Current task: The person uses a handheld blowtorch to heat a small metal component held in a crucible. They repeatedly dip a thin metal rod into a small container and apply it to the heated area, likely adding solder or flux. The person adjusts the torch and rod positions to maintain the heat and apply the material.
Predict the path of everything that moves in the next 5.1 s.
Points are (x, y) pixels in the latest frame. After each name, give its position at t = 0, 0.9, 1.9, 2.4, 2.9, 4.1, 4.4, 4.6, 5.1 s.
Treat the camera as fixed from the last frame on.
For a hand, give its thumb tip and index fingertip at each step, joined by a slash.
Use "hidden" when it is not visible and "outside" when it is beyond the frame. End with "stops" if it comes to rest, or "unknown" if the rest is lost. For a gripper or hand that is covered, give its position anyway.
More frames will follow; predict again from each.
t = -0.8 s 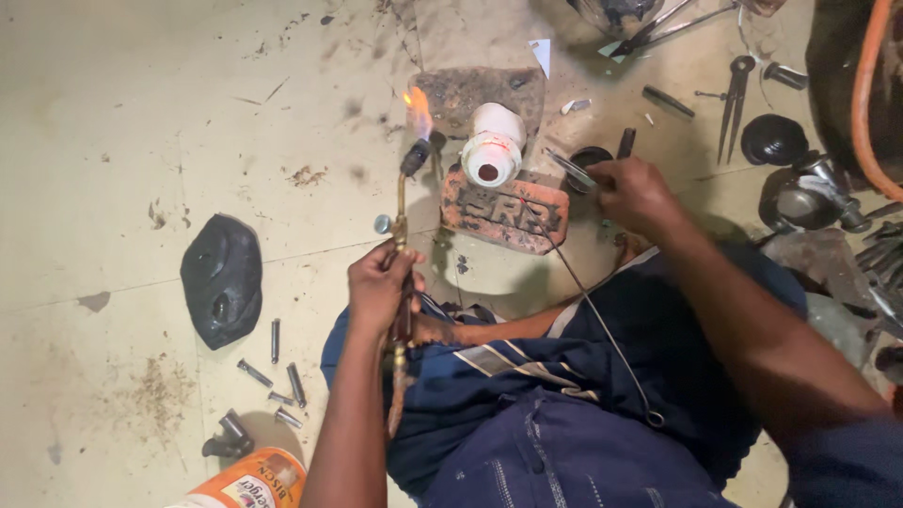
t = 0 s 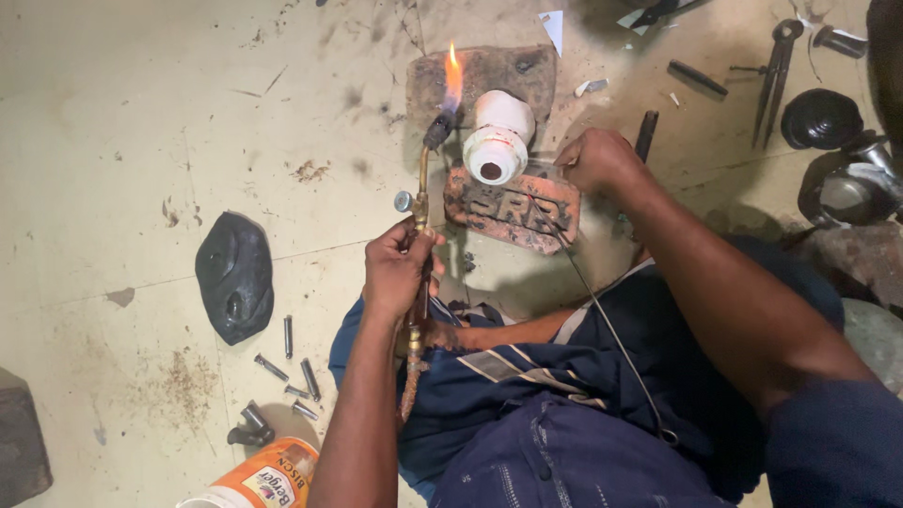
brass gas blowtorch: (422, 233) (433, 237) (440, 236) (437, 237) (397, 283) (392, 276) (391, 275) (394, 276) (399, 277)
metal tweezers: hidden (554, 154) (563, 155) (571, 147) (621, 150) (622, 133) (598, 146) (592, 143) (593, 139)
white vase-shaped metal vessel: (498, 138) (492, 135) (498, 136) (491, 118) stops
left hand: (433, 231)/(441, 238) (442, 237)/(451, 248) (452, 235)/(460, 249) (448, 235)/(455, 246) (412, 296)/(414, 286) (406, 289)/(412, 290) stops
right hand: (569, 173)/(558, 160) (576, 162)/(573, 156) (585, 165)/(579, 156) (591, 160)/(586, 155) (646, 170)/(647, 159) (625, 147)/(630, 144) (618, 137)/(621, 142) (619, 143)/(618, 140) (618, 137)/(613, 137)

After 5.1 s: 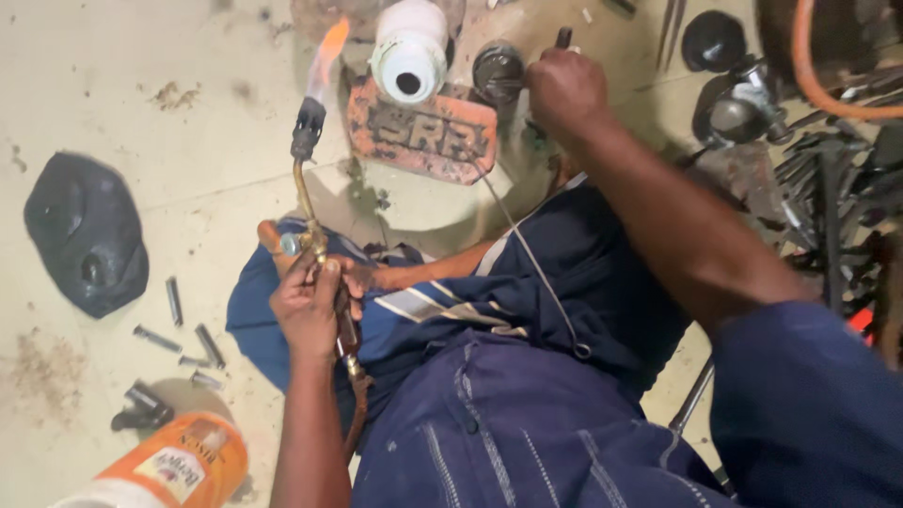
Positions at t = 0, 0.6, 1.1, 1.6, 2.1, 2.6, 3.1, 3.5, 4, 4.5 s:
metal tweezers: (519, 85) (532, 71) (523, 83) (519, 76) (448, 46) (443, 50) (465, 35) (555, 64) (526, 63) (527, 89)
left hand: (334, 261)/(344, 262) (334, 262)/(342, 258) (333, 262)/(340, 257) (331, 262)/(335, 249) (341, 264)/(348, 256) (341, 264)/(348, 258) (339, 265)/(345, 256) (336, 264)/(340, 249) (330, 262)/(330, 247) (325, 262)/(319, 239)
right hand: (544, 83)/(539, 83) (549, 78)/(544, 80) (551, 90)/(536, 90) (550, 84)/(540, 79) (490, 51)/(481, 51) (486, 49)/(476, 51) (494, 38)/(484, 35) (582, 62)/(572, 57) (554, 66)/(547, 64) (548, 77)/(549, 84)

